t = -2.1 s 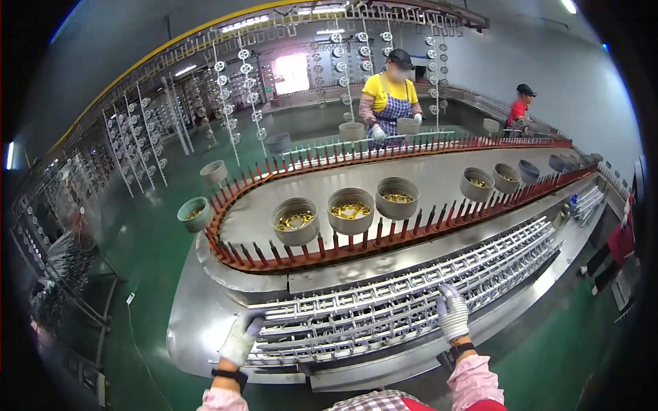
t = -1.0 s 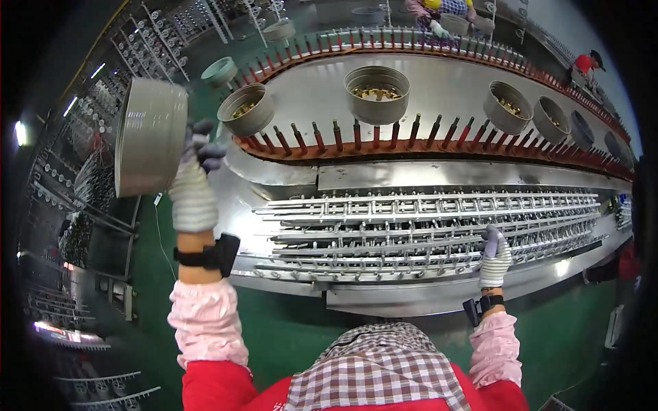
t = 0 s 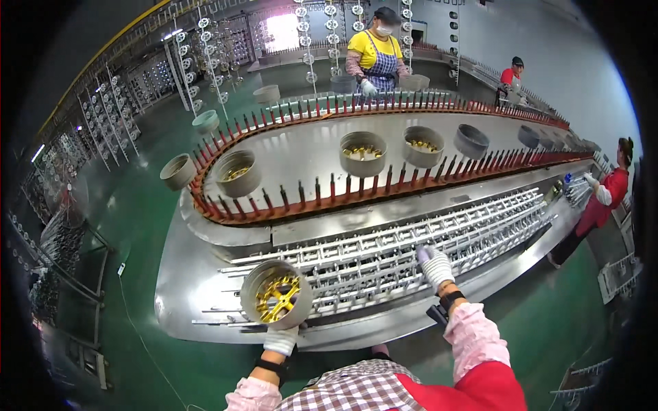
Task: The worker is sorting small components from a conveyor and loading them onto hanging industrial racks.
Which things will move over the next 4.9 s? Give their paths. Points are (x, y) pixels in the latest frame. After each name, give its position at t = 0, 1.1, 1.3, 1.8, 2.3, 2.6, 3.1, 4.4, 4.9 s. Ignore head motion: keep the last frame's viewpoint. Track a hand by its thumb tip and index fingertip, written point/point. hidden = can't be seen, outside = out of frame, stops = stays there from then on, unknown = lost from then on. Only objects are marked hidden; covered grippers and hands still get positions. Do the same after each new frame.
grey cup with gold insert: (277, 295) (281, 302) (283, 301) (288, 299) (276, 299) (274, 300) (268, 310) (252, 317) (287, 300)
grey cup with gold insert: (423, 146) (405, 189) (406, 256) (376, 281) (366, 281) (362, 282) (377, 279) stops
grey cup with gold insert: hidden hidden hidden (521, 135) (521, 135) (521, 135) (521, 135) (480, 228) (467, 251)
long white pegged rack: (386, 269) (406, 267) stops
left hand: (297, 323)/(297, 318) (294, 325)/(287, 313) (300, 326)/(296, 316) (303, 323)/(299, 315) (291, 321)/(285, 313) (295, 316)/(289, 310) (289, 330)/(282, 327) (267, 339)/(260, 339) (303, 324)/(300, 321)
right hand: (418, 251)/(420, 250) (394, 227)/(387, 218) (390, 278)/(384, 265) (365, 298)/(361, 285) (358, 306)/(354, 293) (364, 312)/(357, 304) (470, 199)/(469, 191) (448, 263)/(447, 247) (432, 274)/(426, 263)

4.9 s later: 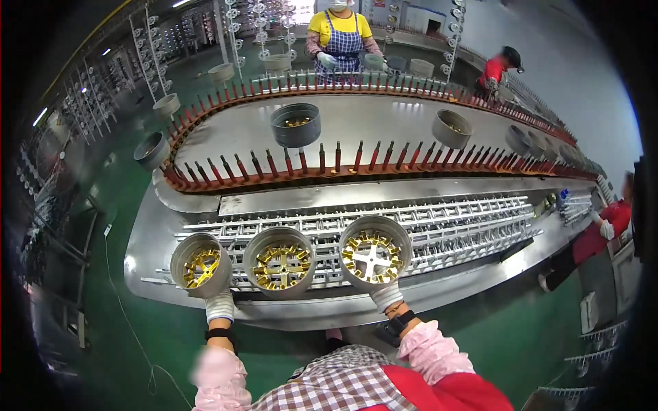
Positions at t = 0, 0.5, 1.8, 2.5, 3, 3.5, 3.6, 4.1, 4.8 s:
grey cup with gold insert: (375, 252) (370, 254) (336, 271) (340, 260) (350, 252) (361, 252) stops
grey cup with gold insert: hidden (536, 144) (514, 122) (486, 225) (460, 236) (464, 234) (456, 236) (422, 247) (448, 235)
blue-grey cup with gold insert: hidden hidden hidden (565, 148) (565, 148) (565, 148) (565, 148) (565, 148) (523, 142)
left hand: (226, 295)/(226, 291) (244, 302)/(229, 296) (344, 298)/(340, 294) (345, 295)/(340, 291) (351, 276)/(346, 268) (365, 282)/(354, 275) (397, 288)/(387, 278) (390, 286)/(385, 282) (408, 281)/(402, 282)
right hand: (362, 271)/(358, 257) (356, 284)/(352, 270) (498, 137)/(494, 134) (438, 260)/(427, 256) (426, 260)/(414, 249) (417, 267)/(412, 254) (408, 271)/(403, 259) (495, 216)/(487, 208) (506, 156)/(505, 152)

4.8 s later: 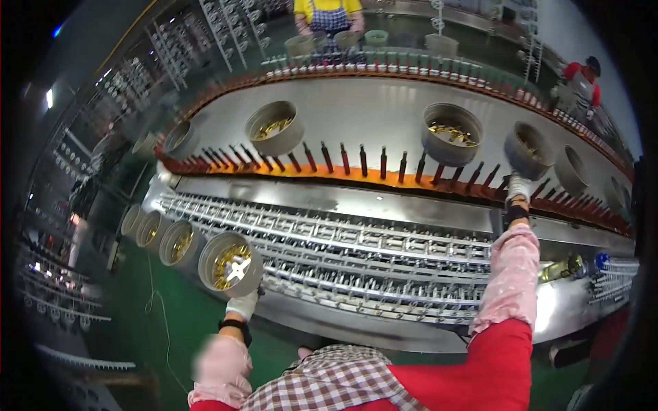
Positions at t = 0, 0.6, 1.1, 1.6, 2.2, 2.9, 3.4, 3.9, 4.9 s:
blue-grey cup with gold insert: (528, 150) (358, 274) (333, 286) (335, 285) (333, 294) stops
dark teal cup with gold insert: hidden hidden (613, 201) (613, 201) (613, 201) (613, 201) (564, 170) (576, 141) (464, 340)
left hand: (251, 292)/(253, 289) (253, 293)/(254, 290) (257, 287)/(260, 277) (256, 289)/(258, 287) (257, 286)/(258, 282) (262, 292)/(260, 286) (255, 292)/(255, 289) (252, 288)/(252, 286) (257, 279)/(257, 280)
right hand: (507, 169)/(510, 162) (384, 285)/(405, 292) (336, 299)/(344, 284) (335, 295)/(344, 280) (347, 326)/(346, 313) (551, 218)/(556, 215) (525, 194)/(526, 195) (540, 160)/(541, 149) (433, 300)/(444, 285)

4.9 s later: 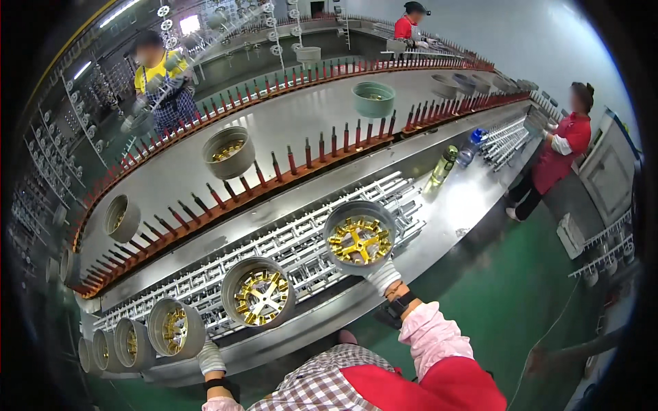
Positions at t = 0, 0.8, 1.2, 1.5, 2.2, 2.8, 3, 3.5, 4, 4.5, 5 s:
grey cup with gold insert: (176, 329) (176, 329) (174, 330) (186, 332) outside hidden hidden hidden hidden hidden hidden
blue-grey cup with gold insert: (258, 293) (258, 293) (269, 288) (283, 303) outside outside hidden hidden hidden hidden hidden
dark teal cup with gold insert: (360, 236) (337, 251) (359, 244) (389, 259) outside outside hidden hidden hidden hidden hidden
long white pegged rack: (206, 319) (206, 319) (190, 325) (181, 338) hidden hidden hidden hidden hidden hidden hidden
left hand: (209, 344)/(210, 345) (210, 345)/(211, 346) (203, 349)/(195, 348) (173, 354)/(176, 338) unknown
right hand: (353, 259)/(354, 242) (340, 272)/(337, 258) (356, 274)/(350, 259) (342, 291)/(336, 270) (310, 358)/(301, 345) (308, 402)/(297, 394) outside/(289, 408) outside outside outside outside

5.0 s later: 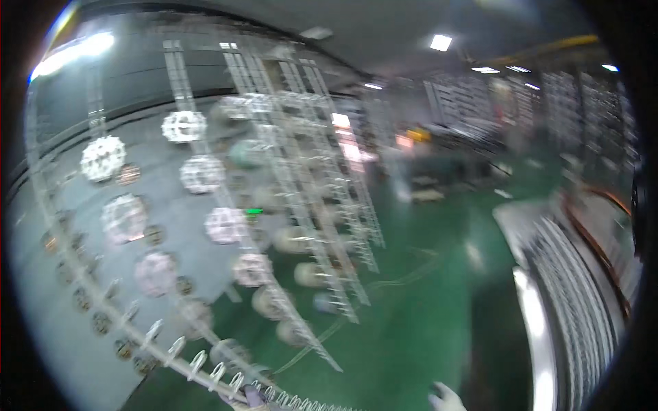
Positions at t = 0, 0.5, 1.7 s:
long white pegged rack: (211, 382) (493, 338) (585, 309)
left hand: (246, 384)/(227, 376) (514, 346)/(502, 320) (568, 303)/(575, 301)
right hand: (435, 398)/(439, 384) (482, 407)/(506, 387) unknown

